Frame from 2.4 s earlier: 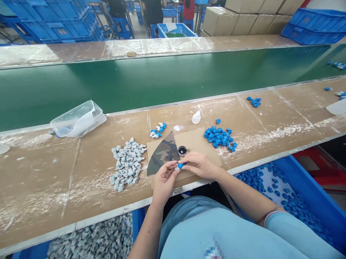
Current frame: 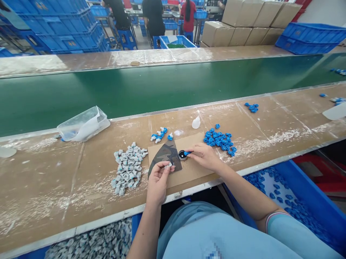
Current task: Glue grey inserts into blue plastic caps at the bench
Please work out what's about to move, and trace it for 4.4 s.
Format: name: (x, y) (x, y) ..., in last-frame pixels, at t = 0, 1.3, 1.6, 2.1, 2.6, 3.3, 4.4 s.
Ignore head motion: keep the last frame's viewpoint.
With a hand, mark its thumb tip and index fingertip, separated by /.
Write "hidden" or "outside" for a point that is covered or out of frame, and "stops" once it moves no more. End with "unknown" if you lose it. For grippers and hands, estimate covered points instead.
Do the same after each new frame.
blue plastic cap: (187, 153) (183, 168) (159, 143) (150, 133) stops
grey plastic insert: (172, 168) (180, 170) (156, 144) (150, 130) stops
blue plastic cap: hidden hidden hidden (209, 146) (204, 149) (187, 153) (185, 163)
left hand: (171, 166)/(168, 164) (182, 170)/(176, 167) (158, 146)/(154, 144) (134, 149)/(133, 147) (143, 155)/(146, 154) (143, 160)/(146, 159) (173, 166)/(174, 168)
right hand: (188, 154)/(183, 153) (184, 170)/(181, 168) (210, 144)/(209, 144) (209, 147)/(206, 145) (204, 151)/(200, 147) (188, 154)/(183, 153) (187, 165)/(183, 163)

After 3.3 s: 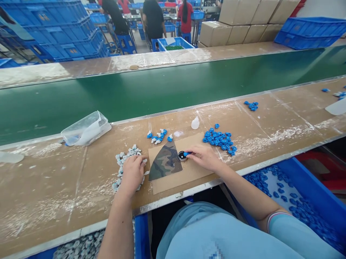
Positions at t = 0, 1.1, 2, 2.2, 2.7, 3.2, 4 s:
blue plastic cap: (187, 153) (185, 164) (183, 173) (185, 174) (186, 177) (186, 172) (150, 134)
grey plastic insert: hidden (174, 171) (180, 176) (182, 177) (183, 180) (182, 175) (147, 136)
left hand: (144, 162)/(147, 161) (173, 167)/(174, 169) (182, 176)/(183, 173) (185, 177)/(185, 175) (183, 181)/(187, 177) (187, 176)/(185, 173) (151, 137)/(150, 134)
right hand: (187, 155)/(182, 154) (187, 166)/(182, 164) (185, 174)/(181, 174) (186, 175)/(182, 175) (188, 179)/(183, 177) (188, 178)/(183, 171) (216, 144)/(214, 142)

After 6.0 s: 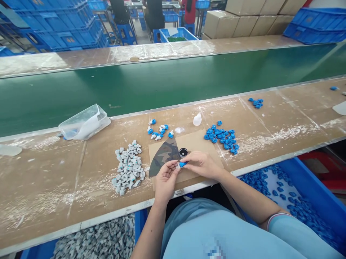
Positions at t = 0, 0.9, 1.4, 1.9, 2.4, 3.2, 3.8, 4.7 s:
blue plastic cap: (182, 164) (159, 139) hidden hidden hidden hidden hidden hidden
grey plastic insert: (178, 166) (156, 140) hidden hidden hidden hidden hidden hidden
blue plastic cap: hidden hidden (216, 141) (205, 143) (187, 151) (184, 164) (184, 161) hidden
grey plastic insert: hidden hidden hidden (145, 172) (173, 167) (180, 167) (181, 164) hidden
left hand: (180, 168)/(177, 162) (160, 141)/(154, 140) (131, 162)/(131, 161) (145, 176)/(147, 172) (175, 169)/(175, 164) (183, 168)/(179, 160) (182, 164)/(177, 160) (124, 149)/(122, 146)
right hand: (184, 166)/(179, 164) (214, 141)/(212, 140) (216, 143)/(213, 142) (205, 145)/(200, 143) (189, 152)/(182, 151) (185, 165)/(180, 164) (188, 165)/(183, 161) (206, 142)/(202, 139)

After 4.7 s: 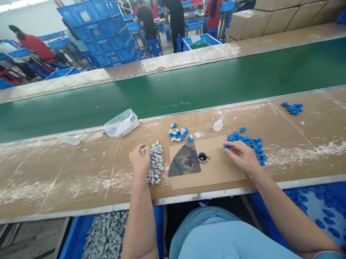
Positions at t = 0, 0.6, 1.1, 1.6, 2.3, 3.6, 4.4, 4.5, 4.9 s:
blue plastic cap: (226, 147) (225, 156) (217, 154) (207, 155) (208, 160) (179, 148) (174, 146) stops
grey plastic insert: hidden hidden hidden (163, 151) (194, 168) (176, 149) (171, 146) stops
blue plastic cap: hidden hidden hidden hidden hidden hidden (228, 150) (225, 152) (213, 155)
grey plastic insert: hidden hidden hidden hidden hidden hidden (164, 173) (165, 172) (188, 171)
left hand: (149, 147)/(147, 145) (161, 158)/(164, 152) (161, 154)/(164, 154) (165, 152)/(165, 149) (194, 169)/(190, 167) (180, 149)/(173, 147) (162, 175)/(167, 173) (164, 174)/(167, 173) (191, 174)/(187, 170)
right hand: (227, 148)/(222, 145) (222, 156)/(219, 155) (216, 158)/(212, 152) (209, 156)/(203, 155) (210, 162)/(205, 159) (237, 145)/(233, 143) (223, 153)/(224, 149) (221, 155)/(220, 150) (211, 158)/(205, 154)

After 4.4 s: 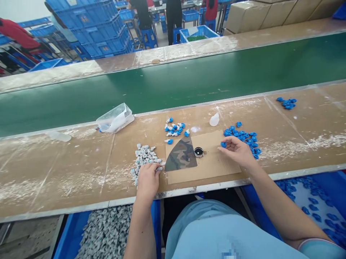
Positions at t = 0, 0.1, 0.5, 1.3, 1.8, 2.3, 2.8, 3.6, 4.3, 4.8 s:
blue plastic cap: (223, 145) (220, 146) (209, 149) (202, 151) (199, 160) (199, 164) (176, 147) hidden hidden hidden
grey plastic insert: (159, 168) (161, 167) (184, 166) (191, 163) (194, 163) (195, 167) (173, 148) hidden hidden hidden
blue plastic cap: hidden hidden hidden hidden hidden hidden hidden (220, 147) (205, 150) (202, 151)
grey plastic insert: hidden hidden hidden hidden hidden hidden hidden (159, 161) (176, 160) (188, 160)
left hand: (158, 170)/(163, 168) (160, 169)/(162, 169) (187, 169)/(183, 165) (194, 163)/(192, 160) (196, 166)/(191, 159) (199, 168)/(193, 161) (176, 149)/(171, 146) (158, 164)/(160, 159) (174, 158)/(175, 157) (191, 163)/(188, 158)
right hand: (219, 147)/(220, 143) (217, 149)/(216, 144) (207, 152)/(201, 149) (203, 152)/(197, 150) (202, 161)/(195, 159) (200, 167)/(195, 165) (232, 137)/(230, 136) (217, 149)/(215, 146) (206, 151)/(201, 148) (205, 151)/(199, 149)

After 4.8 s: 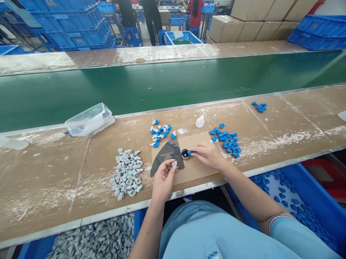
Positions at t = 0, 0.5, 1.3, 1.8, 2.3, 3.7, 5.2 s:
blue plastic cap: (189, 153) (184, 165) (165, 144) hidden hidden hidden hidden
grey plastic insert: (175, 163) (180, 167) (162, 147) hidden hidden hidden hidden
blue plastic cap: hidden hidden hidden hidden (198, 151) (184, 165) hidden
grey plastic insert: hidden hidden hidden hidden (142, 167) (179, 168) hidden
left hand: (178, 166)/(175, 161) (184, 168)/(180, 160) (165, 146)/(160, 143) (141, 170)/(143, 166) (143, 167)/(144, 166) (182, 170)/(178, 164) (132, 169)/(131, 166)
right hand: (192, 153)/(186, 151) (186, 165)/(180, 164) (214, 139)/(210, 138) (212, 141)/(209, 140) (198, 155)/(194, 149) (186, 166)/(181, 165) (211, 134)/(207, 132)

